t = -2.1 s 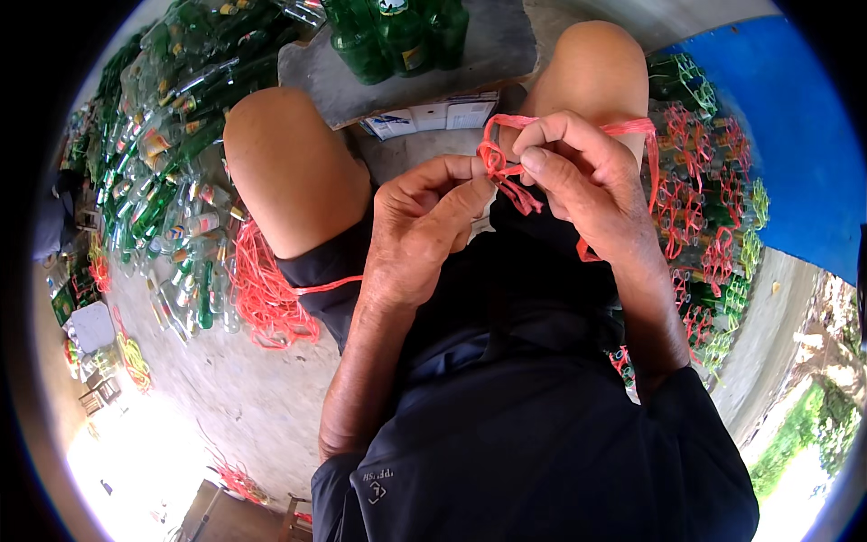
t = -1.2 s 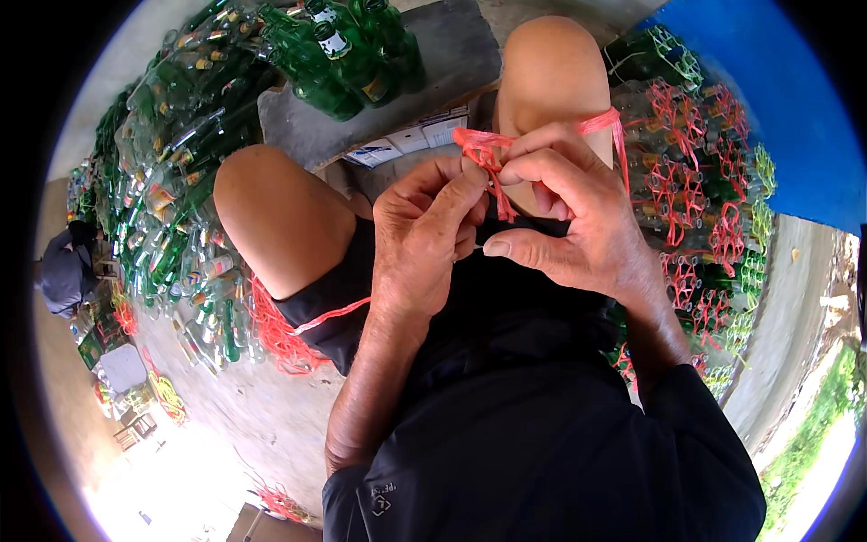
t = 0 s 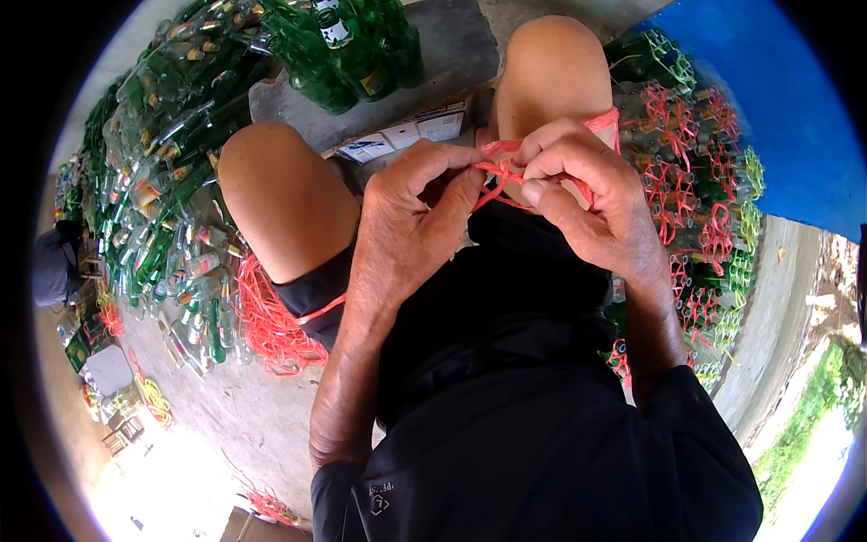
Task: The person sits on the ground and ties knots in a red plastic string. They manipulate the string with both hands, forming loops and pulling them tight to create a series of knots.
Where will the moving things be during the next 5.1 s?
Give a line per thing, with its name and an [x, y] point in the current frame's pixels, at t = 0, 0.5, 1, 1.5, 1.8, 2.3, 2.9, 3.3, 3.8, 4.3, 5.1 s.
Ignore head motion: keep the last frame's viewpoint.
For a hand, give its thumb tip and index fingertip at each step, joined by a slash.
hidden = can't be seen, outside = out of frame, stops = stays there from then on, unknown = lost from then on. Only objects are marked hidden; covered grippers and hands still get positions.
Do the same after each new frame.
red plastic string: [504, 169] [506, 170] [515, 165] [512, 161] [506, 162] [502, 161] [499, 169] [491, 177] [486, 170] [490, 169] [480, 174]
left hand: [476, 178]/[484, 165] [467, 156]/[477, 143] [466, 149]/[465, 147] [474, 155]/[480, 156] [474, 164]/[476, 136] [485, 176]/[486, 151] [488, 177]/[488, 165] [477, 172]/[480, 171] [474, 173]/[479, 167] [488, 182]/[485, 174] [468, 179]/[475, 184]
right hand: [533, 184]/[539, 180] [538, 188]/[538, 181] [543, 177]/[545, 173] [543, 170]/[539, 174] [535, 167]/[531, 175] [533, 171]/[531, 169] [529, 191]/[529, 190] [517, 192]/[514, 184] [507, 166]/[506, 176] [499, 172]/[499, 178] [497, 179]/[495, 177]

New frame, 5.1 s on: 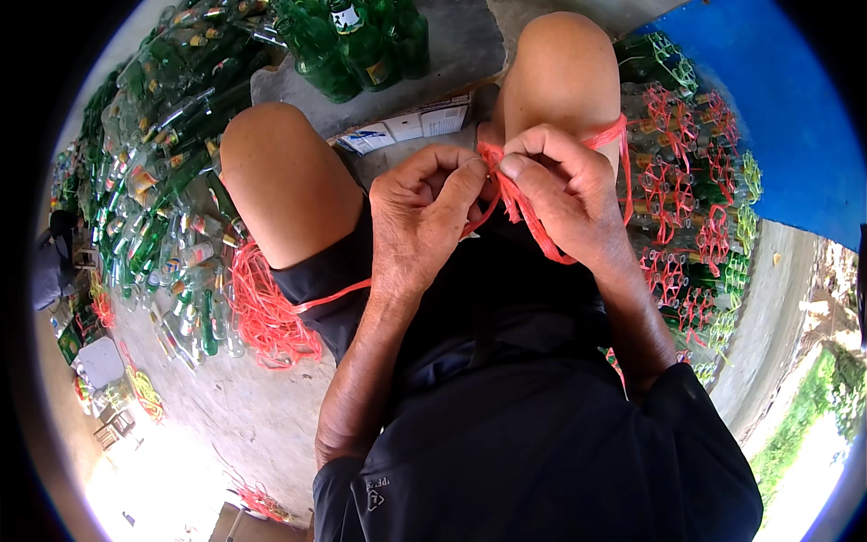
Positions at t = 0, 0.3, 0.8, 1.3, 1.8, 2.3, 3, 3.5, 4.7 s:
red plastic string: [492, 160] [495, 157] [494, 161] [491, 158] [490, 174] [486, 183] [486, 172] [487, 167] [499, 175]
left hand: [480, 165]/[486, 170] [479, 167]/[485, 172] [477, 170]/[481, 173] [479, 166]/[487, 165] [475, 167]/[479, 168] [472, 172]/[477, 175] [466, 164]/[467, 160] [463, 157]/[465, 156] [491, 189]/[492, 153]
right hand: [510, 166]/[507, 164] [515, 158]/[510, 158] [517, 162]/[514, 157] [521, 173]/[518, 163] [507, 177]/[502, 185] [503, 178]/[499, 188] [535, 175]/[521, 153] [563, 164]/[542, 129] [557, 146]/[548, 119]

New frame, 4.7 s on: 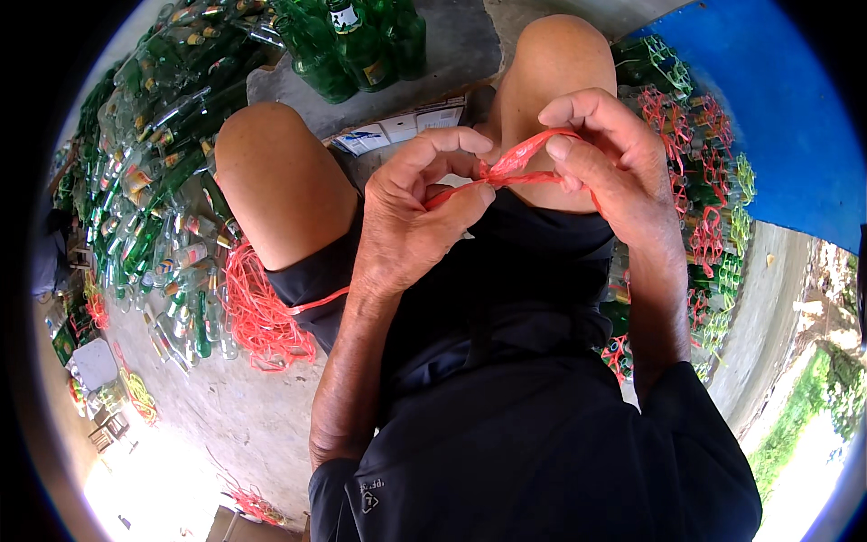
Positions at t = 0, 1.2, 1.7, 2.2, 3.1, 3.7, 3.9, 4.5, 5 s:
red plastic string: [496, 175] [492, 156] [495, 158] [487, 155] [493, 172] [498, 174] [501, 173] [501, 173] [480, 165]
left hand: [488, 189]/[489, 153] [471, 168]/[471, 168] [473, 161]/[473, 146] [474, 166]/[465, 135] [479, 180]/[463, 141] [486, 186]/[471, 149] [487, 187]/[473, 152] [489, 189]/[490, 183] [460, 175]/[471, 169]
right hand: [554, 147]/[546, 120] [586, 132]/[571, 115] [579, 124]/[558, 124] [524, 174]/[525, 138] [513, 170]/[518, 168] [516, 178]/[521, 177] [520, 176]/[521, 179] [516, 170]/[515, 177] [542, 156]/[532, 155]

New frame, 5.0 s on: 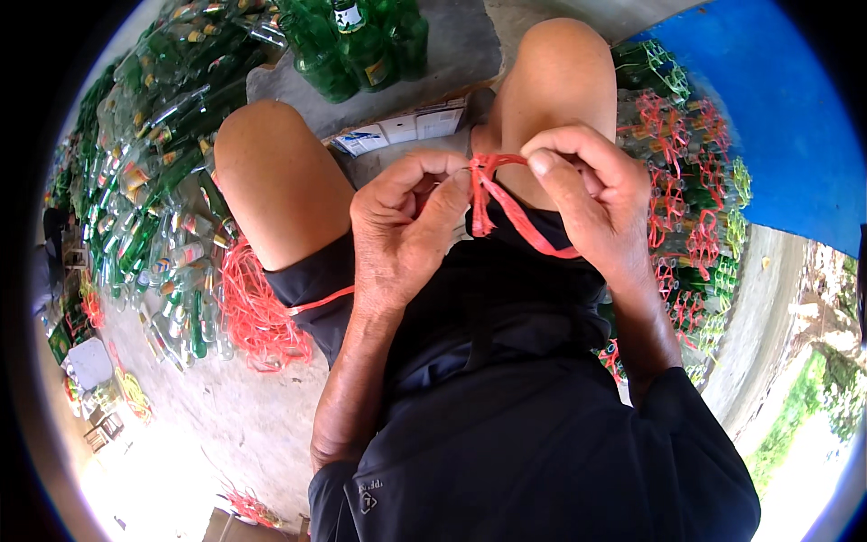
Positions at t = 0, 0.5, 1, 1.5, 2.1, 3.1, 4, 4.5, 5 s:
red plastic string: [482, 165] [390, 123] [320, 89] [389, 79] [439, 75] [463, 106] [474, 117] [473, 118] [476, 128]
left hand: [462, 176]/[474, 169] [352, 143]/[370, 122] [287, 114]/[303, 93] [364, 85]/[375, 69] [421, 96]/[424, 86] [452, 128]/[456, 123] [459, 133]/[469, 121] [460, 139]/[466, 132] [453, 143]/[460, 137]
right hand: [544, 157]/[534, 156] [587, 168]/[584, 153] [655, 108]/[635, 98] [673, 104]/[666, 99] [565, 139]/[575, 88] [518, 98]/[513, 119] [499, 120]/[495, 106] [493, 135]/[494, 125] [501, 130]/[502, 125]

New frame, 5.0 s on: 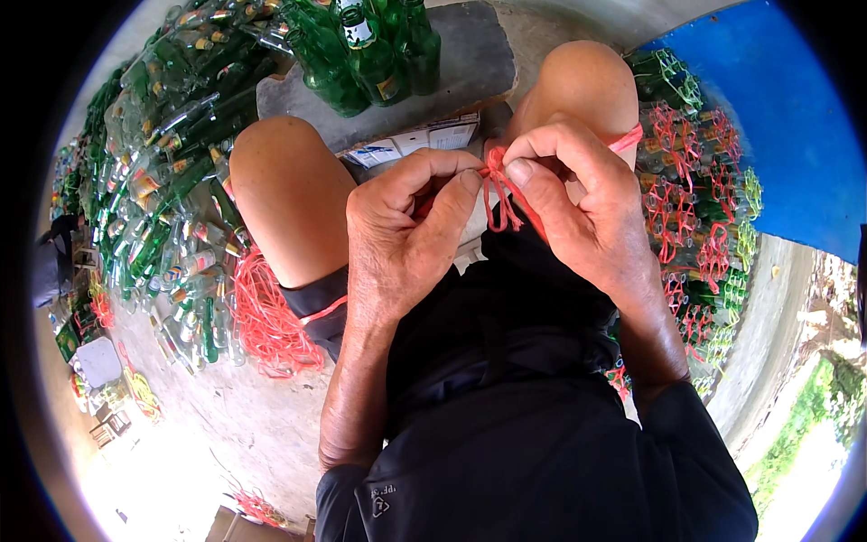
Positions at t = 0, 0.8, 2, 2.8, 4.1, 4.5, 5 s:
red plastic string: [494, 164] [479, 167] [479, 178] [482, 186] [482, 177] stops
left hand: [471, 178]/[478, 172] [455, 170]/[477, 165] [459, 175]/[483, 175] [468, 185]/[485, 191] [467, 177]/[484, 193] [470, 181]/[485, 188] [474, 182]/[485, 185]
right hand: [520, 167]/[521, 163] [514, 174]/[510, 160] [515, 179]/[505, 168] [500, 172]/[500, 190] [504, 233]/[522, 212] [510, 209]/[519, 182] [513, 214]/[528, 181]

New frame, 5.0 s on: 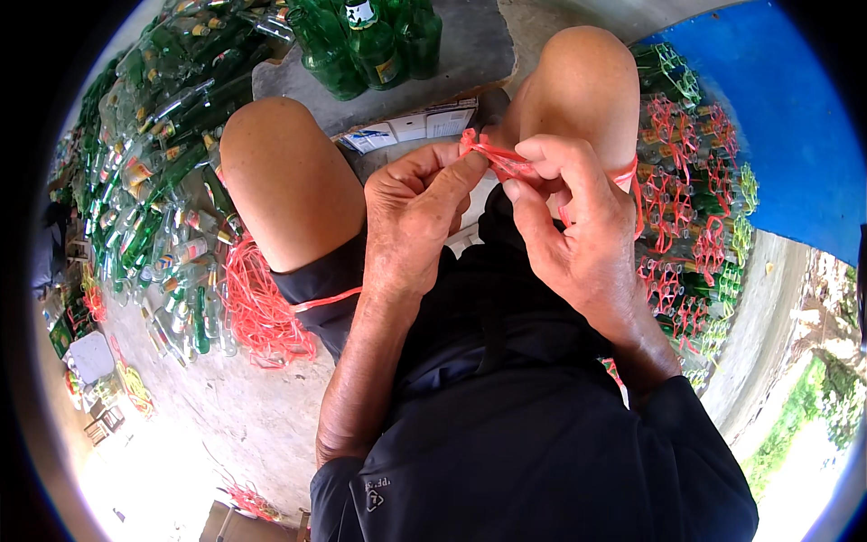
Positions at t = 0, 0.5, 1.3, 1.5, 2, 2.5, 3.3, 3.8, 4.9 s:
left hand: [477, 158]/[488, 162] [486, 158]/[495, 154] [491, 174]/[498, 181] [487, 181]/[495, 182] [478, 171]/[492, 158] [488, 183]/[498, 174] [464, 169]/[477, 174] [475, 153]/[485, 164] [447, 144]/[462, 164]
right hand: [517, 191]/[533, 156] [522, 170]/[523, 166] [530, 150]/[524, 150] [530, 145]/[522, 143] [510, 175]/[511, 168] [498, 168]/[500, 154] [508, 176]/[513, 180] [504, 185]/[510, 183] [503, 164]/[504, 154]

